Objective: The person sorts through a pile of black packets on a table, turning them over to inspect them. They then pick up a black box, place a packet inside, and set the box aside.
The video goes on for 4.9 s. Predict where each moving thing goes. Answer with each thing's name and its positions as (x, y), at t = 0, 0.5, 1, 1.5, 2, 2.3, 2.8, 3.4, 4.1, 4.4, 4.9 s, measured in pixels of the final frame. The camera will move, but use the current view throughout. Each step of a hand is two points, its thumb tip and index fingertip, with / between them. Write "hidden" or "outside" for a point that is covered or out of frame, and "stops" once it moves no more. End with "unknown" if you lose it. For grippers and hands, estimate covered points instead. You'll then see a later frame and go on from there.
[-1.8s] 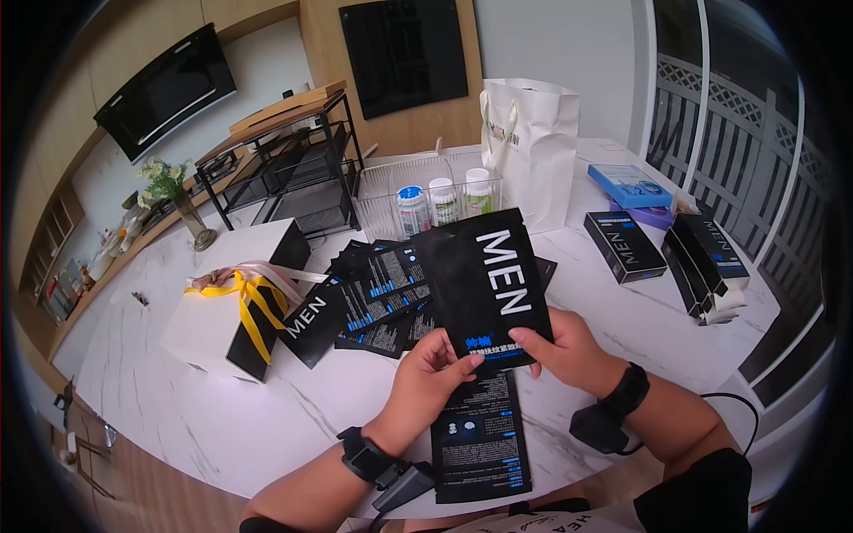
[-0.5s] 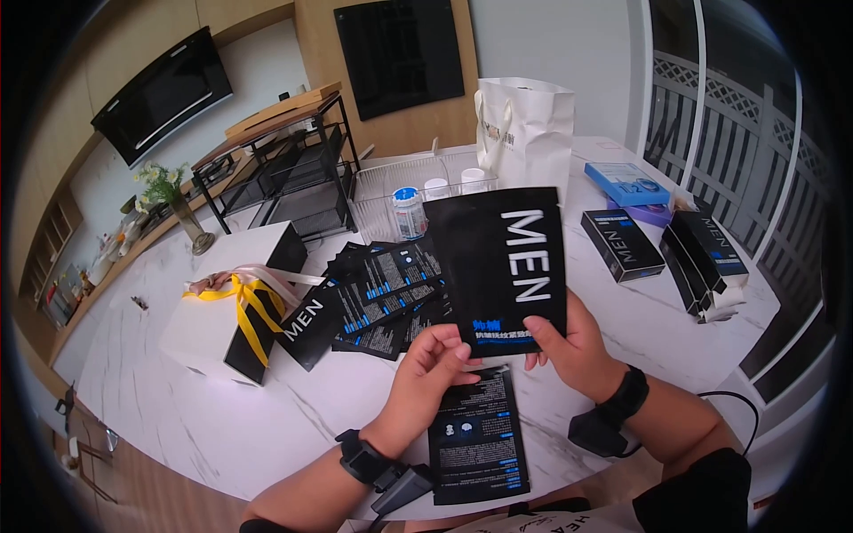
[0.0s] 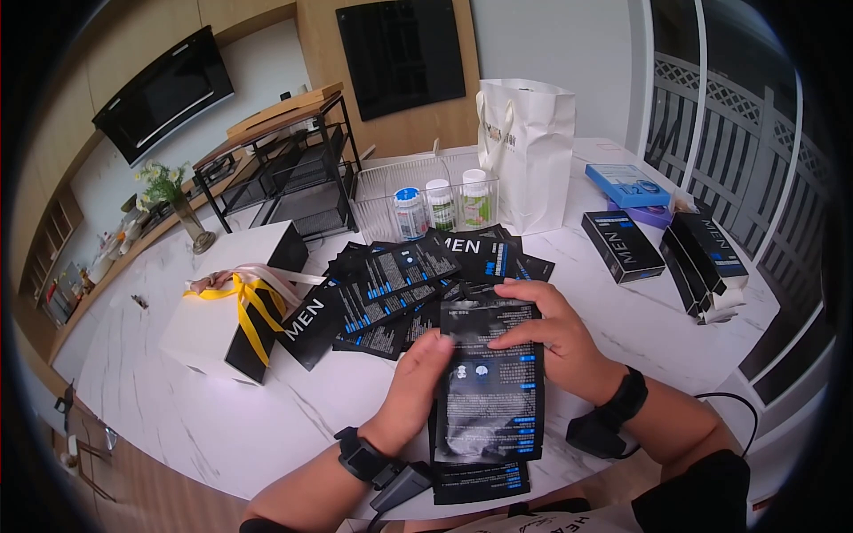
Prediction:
black MEN sachet packet: (490, 380) (500, 381) (508, 398) (512, 386) (505, 376) (508, 371) (505, 382) (502, 348) (500, 357) (486, 331) (490, 334)
left hand: (437, 334)/(469, 333) (474, 358)/(481, 341) (473, 357)/(481, 359) (476, 360)/(485, 361) (464, 350)/(474, 344) (478, 361)/(479, 350) (478, 364)/(475, 352) (481, 360)/(481, 346) (483, 362)/(485, 349) (471, 351)/(469, 340) (478, 361)/(478, 346)
right hand: (521, 340)/(494, 332) (520, 324)/(512, 315) (521, 335)/(520, 340) (521, 328)/(520, 333) (516, 325)/(513, 318) (513, 333)/(509, 327) (511, 354)/(502, 332) (512, 339)/(502, 328) (510, 353)/(502, 338) (511, 340)/(500, 329) (508, 351)/(501, 337)

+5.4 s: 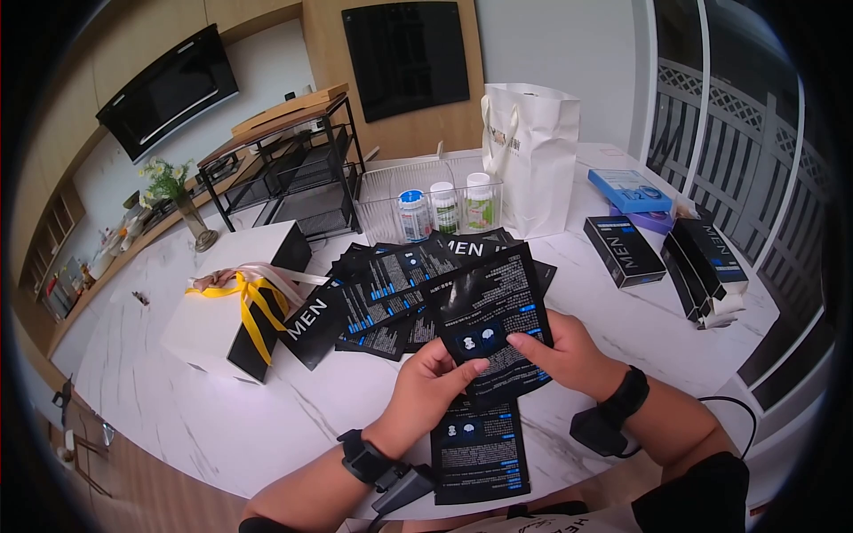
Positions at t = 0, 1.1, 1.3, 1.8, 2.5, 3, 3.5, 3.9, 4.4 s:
black MEN sachet packet: (490, 325) (507, 313) (505, 315) (506, 291) (518, 306) (495, 391) (498, 425) (500, 434) (500, 434)
left hand: (480, 362)/(479, 349) (484, 365)/(477, 364) (483, 364)/(478, 358) (483, 364)/(481, 352) (493, 379)/(491, 359) (454, 344)/(457, 326) (478, 384)/(489, 361) (481, 389)/(492, 368) (481, 389)/(490, 370)
right hand: (513, 346)/(504, 332) (516, 342)/(508, 332) (515, 346)/(505, 334) (509, 355)/(503, 344) (546, 302)/(542, 267) (497, 369)/(491, 326) (525, 313)/(530, 276) (520, 320)/(519, 285) (521, 315)/(515, 285)

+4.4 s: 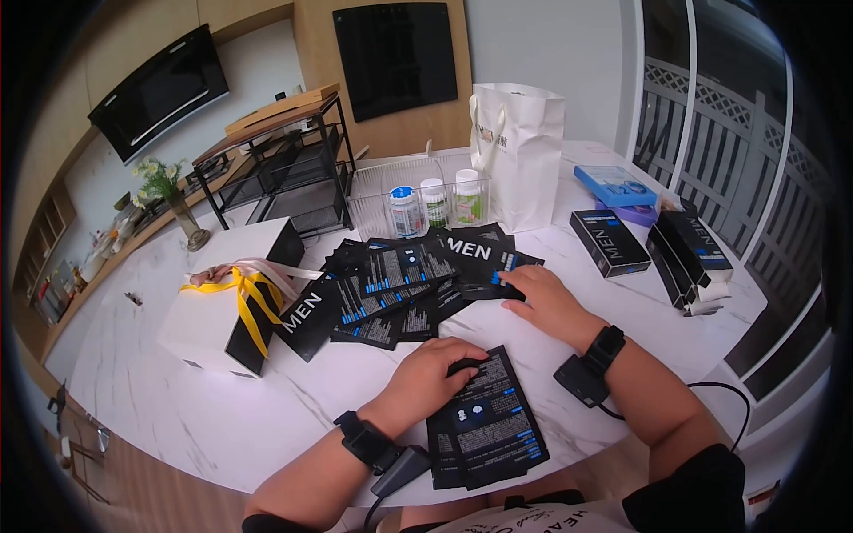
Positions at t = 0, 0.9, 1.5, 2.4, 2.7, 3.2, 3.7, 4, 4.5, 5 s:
black MEN sachet packet: (490, 277) (529, 219) (500, 339) (504, 382) (501, 379) (504, 364) (493, 355) (495, 354) (485, 331) (481, 328)
left hand: (473, 374)/(482, 356) (474, 375)/(481, 354) (477, 350)/(475, 341) (468, 345)/(474, 345) (466, 337)/(471, 343) (482, 356)/(482, 346) (473, 346)/(474, 332) (477, 350)/(477, 338) (469, 343)/(473, 327) (470, 346)/(473, 330)
right hand: (510, 303)/(504, 275) (570, 237)/(575, 235) (519, 292)/(509, 281) (508, 324)/(507, 327) (507, 322)/(505, 322) (514, 307)/(509, 305) (501, 330)/(494, 320) (502, 325)/(493, 317) (502, 334)/(490, 323) (501, 335)/(492, 320)

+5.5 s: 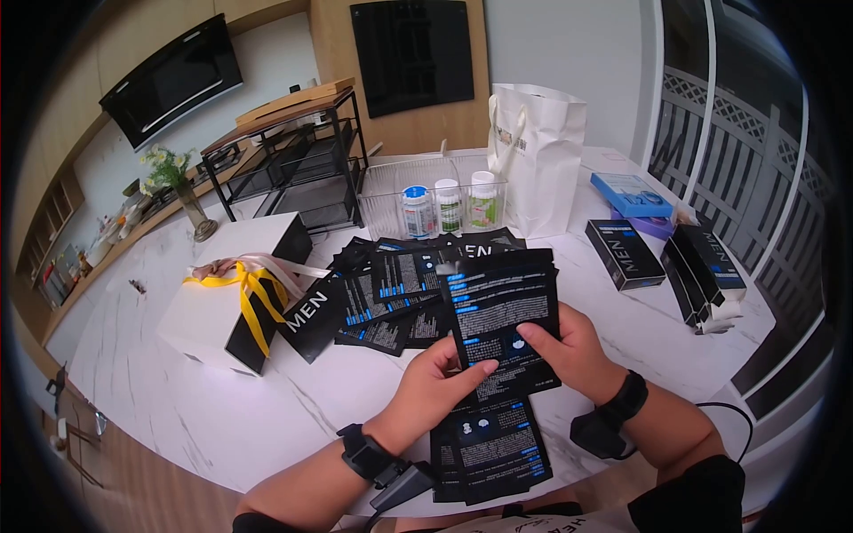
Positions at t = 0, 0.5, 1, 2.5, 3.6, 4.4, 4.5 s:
black MEN sachet packet: (504, 326) (492, 314) (493, 312) (501, 285) (502, 368) (506, 390) (508, 383)
left hand: (488, 364)/(491, 343) (480, 358)/(482, 342) (479, 356)/(481, 340) (478, 357)/(478, 348) (465, 339)/(470, 345) (473, 348)/(475, 349) (473, 348)/(475, 348)
right hand: (520, 334)/(512, 317) (515, 346)/(507, 334) (515, 348)/(505, 338) (512, 353)/(510, 353) (535, 309)/(527, 281) (521, 340)/(514, 335) (521, 335)/(514, 328)

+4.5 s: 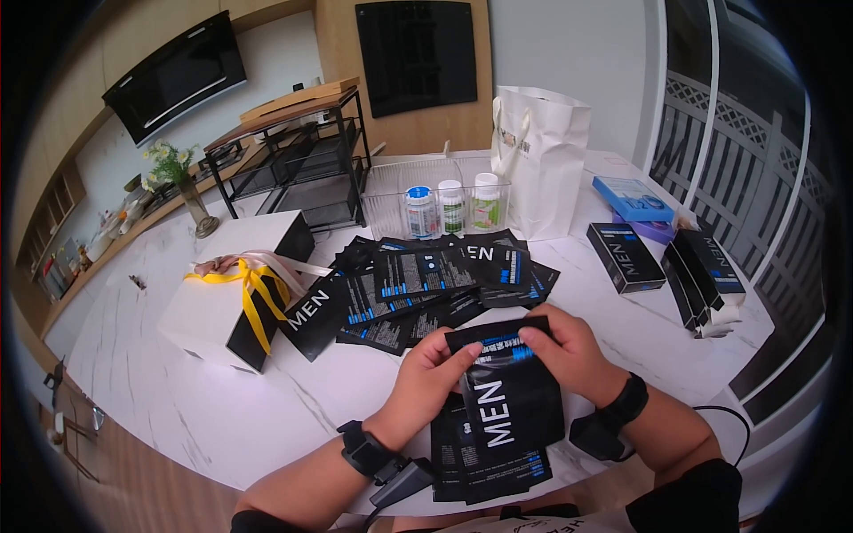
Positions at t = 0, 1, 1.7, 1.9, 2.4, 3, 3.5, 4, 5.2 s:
black MEN sachet packet: (509, 384) (506, 354) (504, 355) (507, 341) (499, 336) (500, 325) (509, 295) (515, 305) (497, 424)
left hand: (476, 348)/(477, 348) (481, 351)/(484, 345) (478, 347)/(483, 339) (484, 356)/(488, 340) (477, 349)/(476, 338) (481, 352)/(482, 337) (484, 355)/(481, 342) (487, 364)/(485, 343) (474, 361)/(475, 346)
right hand: (523, 336)/(516, 329) (521, 336)/(509, 318) (522, 336)/(511, 314) (527, 331)/(514, 314) (514, 357)/(501, 343) (520, 337)/(509, 326) (515, 343)/(505, 338) (517, 344)/(506, 340) (505, 355)/(507, 337)

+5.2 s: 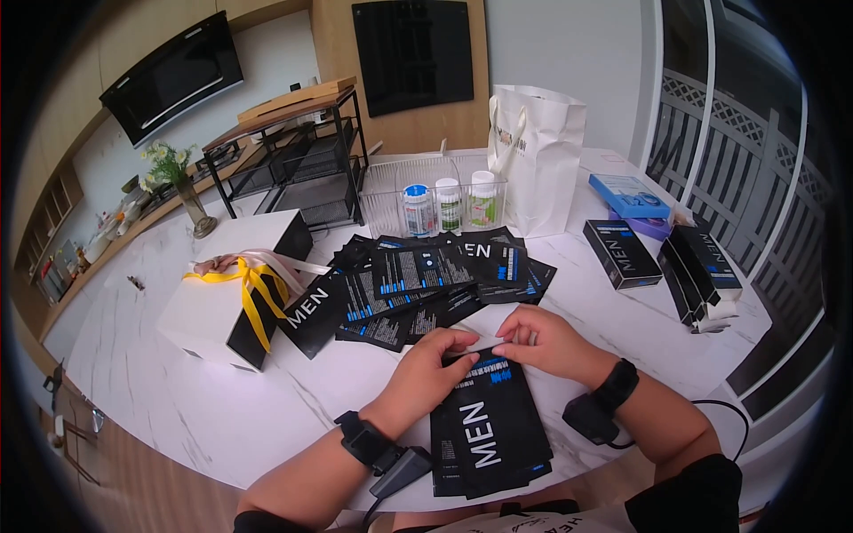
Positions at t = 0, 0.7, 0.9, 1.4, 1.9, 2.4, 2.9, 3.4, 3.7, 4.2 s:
black MEN sachet packet: (496, 417) (495, 429) (495, 437) stops
black MEN sachet packet: (422, 269) (422, 269) (422, 269) (404, 277) (427, 238) (477, 332) (487, 368) (491, 372) (498, 378) (486, 380)
left hand: (472, 357)/(473, 341) (480, 376)/(485, 360) (478, 370)/(482, 356) (475, 370)/(481, 358) (475, 371)/(480, 360) (420, 313)/(443, 310) (470, 343)/(472, 334) (469, 344)/(474, 338) (473, 348)/(477, 342) (466, 340)/(472, 336)
right hand: (503, 350)/(505, 332) (523, 310)/(530, 273) (508, 304)/(504, 267) (441, 295)/(435, 286) (461, 218)/(466, 217) (500, 333)/(497, 291) (508, 318)/(503, 318) (507, 321)/(499, 318) (509, 315)/(503, 320) (509, 330)/(505, 324)

